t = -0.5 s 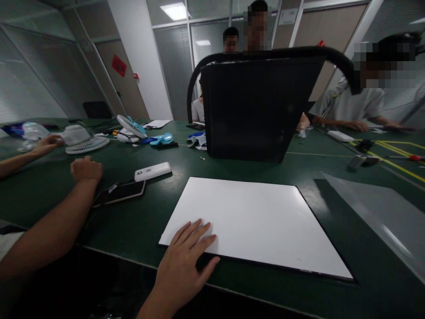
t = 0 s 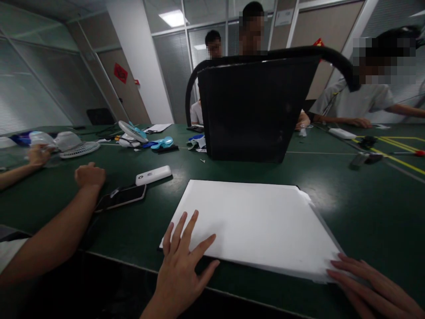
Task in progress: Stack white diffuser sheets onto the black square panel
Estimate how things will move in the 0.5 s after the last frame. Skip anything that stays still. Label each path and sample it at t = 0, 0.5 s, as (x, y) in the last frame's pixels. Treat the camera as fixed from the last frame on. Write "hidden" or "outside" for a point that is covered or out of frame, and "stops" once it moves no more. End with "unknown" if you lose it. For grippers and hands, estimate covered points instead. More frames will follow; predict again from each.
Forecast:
glossy translucent diffuser sheet: (252, 226) (244, 222)

